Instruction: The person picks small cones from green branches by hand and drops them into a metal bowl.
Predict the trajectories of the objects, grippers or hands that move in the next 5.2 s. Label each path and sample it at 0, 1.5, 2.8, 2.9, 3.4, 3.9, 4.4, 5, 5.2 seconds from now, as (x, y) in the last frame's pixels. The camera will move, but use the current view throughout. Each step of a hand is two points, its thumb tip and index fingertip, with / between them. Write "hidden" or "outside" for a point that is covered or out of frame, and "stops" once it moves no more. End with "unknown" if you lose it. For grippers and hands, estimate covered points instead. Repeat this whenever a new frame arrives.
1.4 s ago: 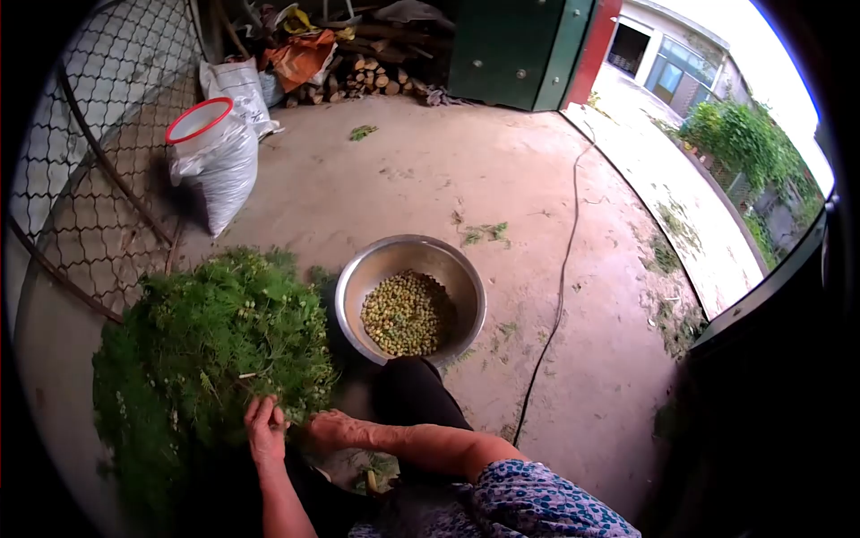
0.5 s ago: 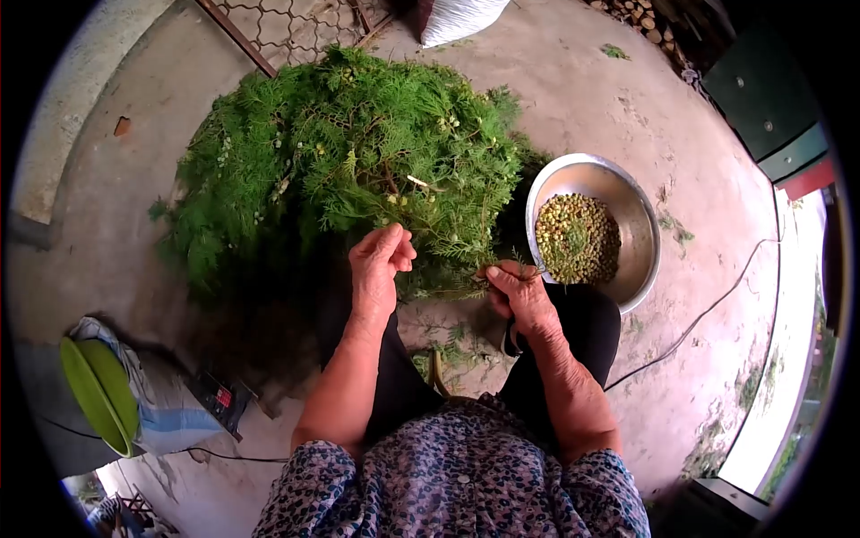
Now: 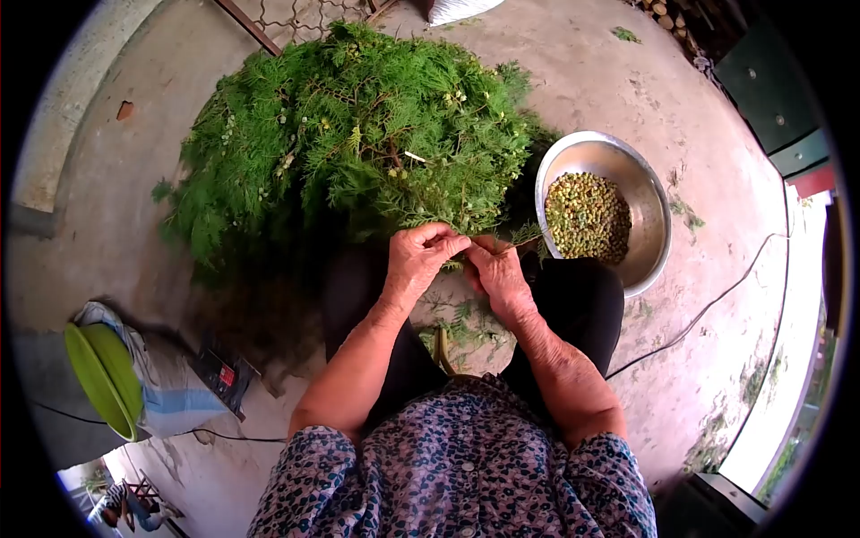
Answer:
thin green cypress sprig: (470, 247) (472, 233) (480, 232) (477, 235) (485, 239) (496, 236) (493, 239) stops
left hand: (467, 243)/(463, 241) (470, 243)/(473, 247) (477, 247)/(472, 252) (476, 248)/(469, 253) (485, 250)/(480, 260) (477, 241)/(478, 245) (487, 240)/(483, 249) stops
right hand: (468, 243)/(460, 254) (487, 225)/(476, 226) (489, 237)/(488, 222) (484, 241)/(483, 227) (484, 244)/(486, 236) (535, 221)/(528, 225) (498, 238)/(495, 242) stops

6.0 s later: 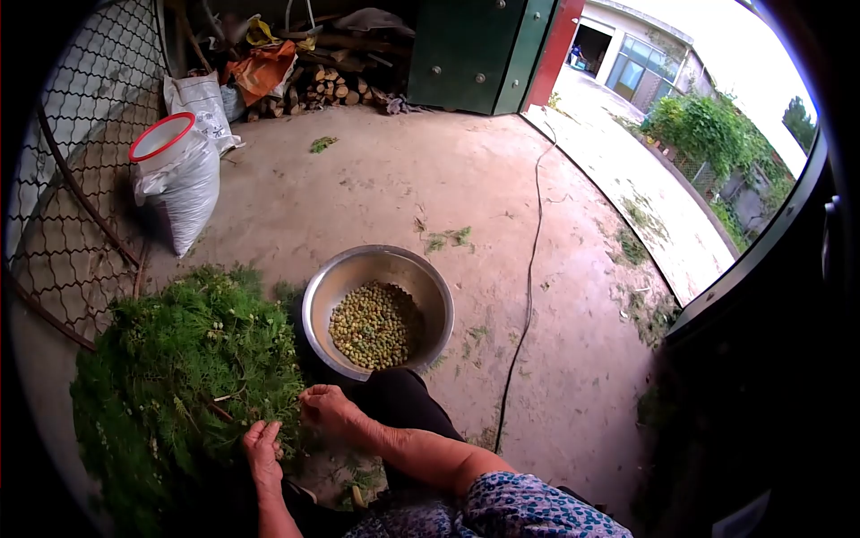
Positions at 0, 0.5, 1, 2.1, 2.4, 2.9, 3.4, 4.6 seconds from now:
thin green cypress sprig: (279, 421) (275, 432) (281, 434) (289, 429) (285, 431) (274, 438) (278, 427) (287, 442)
right hand: (305, 390)/(303, 397) (320, 341)/(311, 336) (294, 460)/(294, 449) (296, 421)/(301, 427) (291, 425)/(297, 432) (284, 444)/(287, 438) (287, 423)/(277, 414) (285, 401)/(283, 408)

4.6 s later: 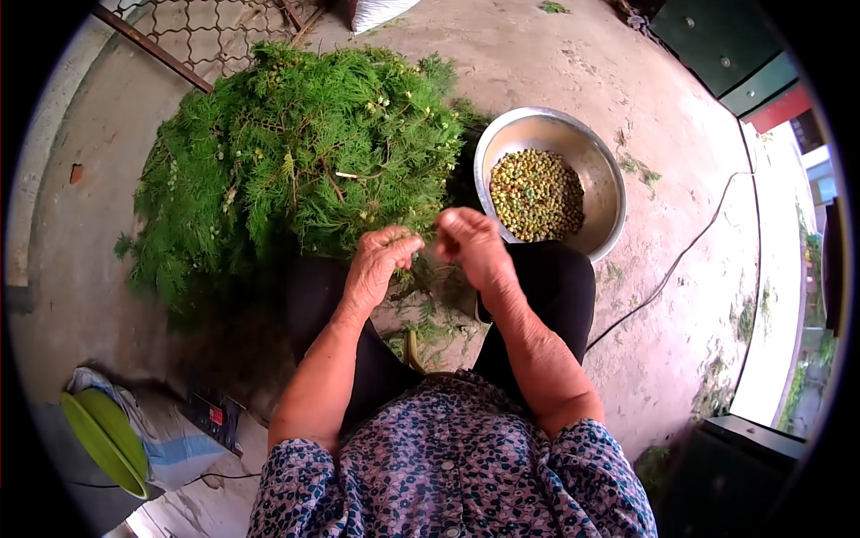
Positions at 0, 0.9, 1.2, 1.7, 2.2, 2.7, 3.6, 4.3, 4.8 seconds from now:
thin green cypress sprig: (418, 262) (393, 269) (399, 268) (395, 263) (390, 266) (395, 274) hidden hidden hidden
small cypress branch with cones: hidden hidden hidden hidden hidden hidden (417, 259) (417, 245) (433, 234)
left hand: (417, 239)/(419, 250) (389, 224)/(393, 240) (393, 228)/(397, 230) (386, 222)/(387, 231) (376, 219)/(380, 233) (377, 224)/(382, 225) (395, 252)/(386, 243) (405, 238)/(405, 236) (419, 249)/(426, 245)
right hand: (448, 214)/(439, 221) (418, 287)/(417, 289) (424, 273)/(423, 269) (376, 338)/(336, 310) (372, 355)/(330, 347) (450, 256)/(442, 268) (407, 287)/(405, 299) (410, 301)/(418, 286) (433, 256)/(443, 238)

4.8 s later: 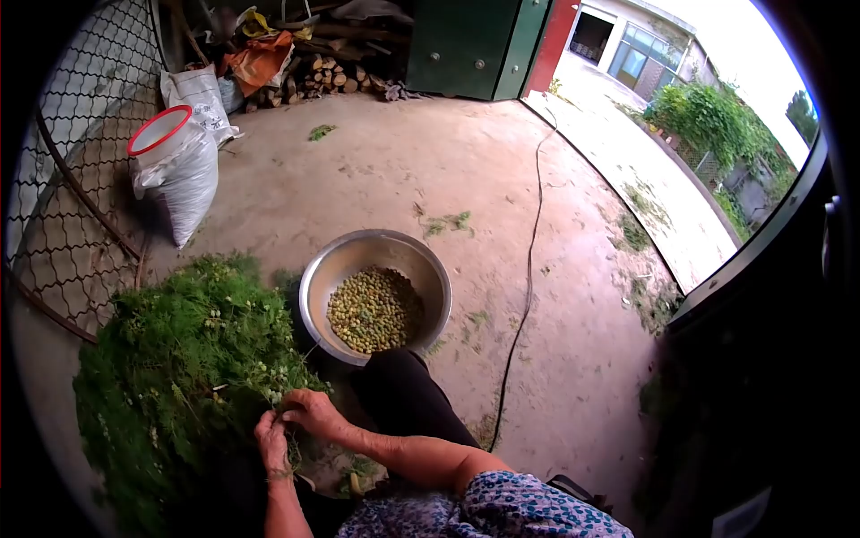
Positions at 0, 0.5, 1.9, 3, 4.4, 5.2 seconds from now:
small cypress branch with cones: (282, 401) (281, 405) (288, 404) (293, 416) (296, 431) (299, 429)
left hand: (282, 416)/(285, 410) (291, 418)/(291, 420) (296, 413)/(299, 419) (299, 419)/(298, 426) (300, 415)/(303, 422) (293, 415)/(294, 413)
right hand: (288, 416)/(287, 401) (292, 412)/(290, 405) (294, 405)/(290, 403) (294, 403)/(296, 407) (296, 406)/(299, 413) (298, 416)/(302, 427)

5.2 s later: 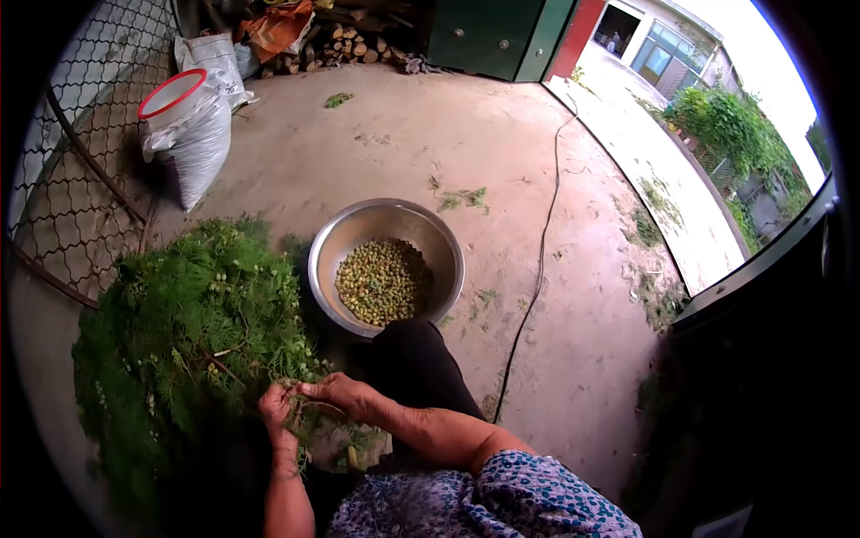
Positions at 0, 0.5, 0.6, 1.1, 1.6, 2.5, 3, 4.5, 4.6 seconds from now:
small cypress branch with cones: (302, 401) (294, 414) (293, 416) (296, 418) (300, 418) (287, 406) (280, 403) (307, 397) (305, 393)
left hand: (297, 386)/(298, 384) (287, 393)/(285, 387) (284, 391)/(283, 388) (289, 397)/(286, 388) (289, 398)/(290, 397) (274, 392)/(276, 389) (258, 389)/(262, 385) (303, 395)/(306, 397) (298, 392)/(301, 394)
right hand: (302, 387)/(306, 399) (291, 395)/(300, 405) (285, 396)/(292, 408) (284, 394)/(291, 381) (343, 317)/(334, 323) (295, 404)/(298, 419) (298, 421)/(299, 424) (304, 374)/(305, 382) (307, 366)/(304, 375)

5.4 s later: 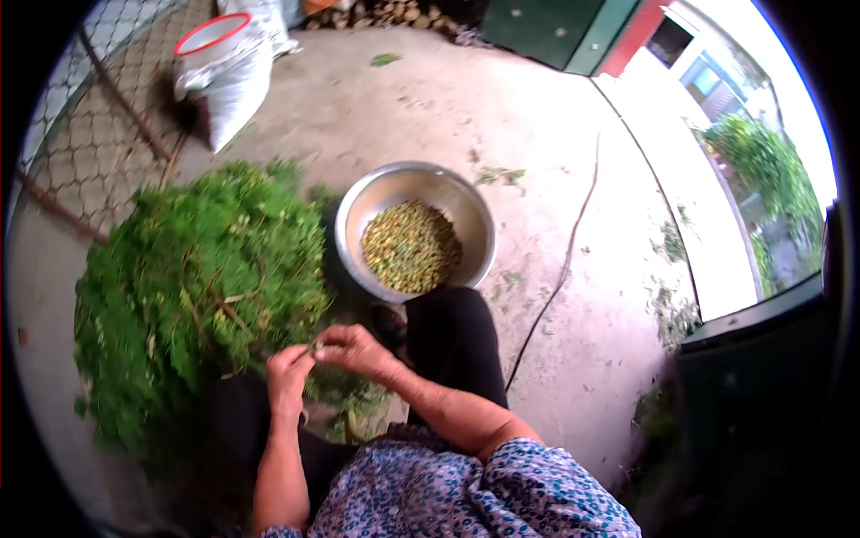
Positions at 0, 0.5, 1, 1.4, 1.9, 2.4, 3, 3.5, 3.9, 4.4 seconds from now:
small cypress branch with cones: (313, 352) (322, 346) (296, 364) hidden hidden hidden hidden hidden hidden hidden
large forked cypress branch with cones: hidden hidden hidden (327, 370) (301, 318) (253, 304) (161, 292) (118, 326) (147, 276) (170, 248)
left hand: (314, 354)/(315, 353) (318, 353)/(317, 353) (278, 342)/(282, 343) (333, 377)/(337, 377) (272, 353)/(279, 349) (266, 329)/(276, 323) (193, 299)/(204, 295) (139, 332)/(151, 329) (162, 276)/(171, 275) (189, 249)/(196, 252)
right hand: (317, 355)/(315, 348) (331, 332)/(329, 339) (388, 276)/(375, 279) (331, 354)/(317, 363) (323, 354)/(315, 355) (297, 373)/(284, 361) (261, 339)/(259, 324) (198, 343)/(182, 332) (181, 254)/(185, 252) (201, 227)/(202, 235)

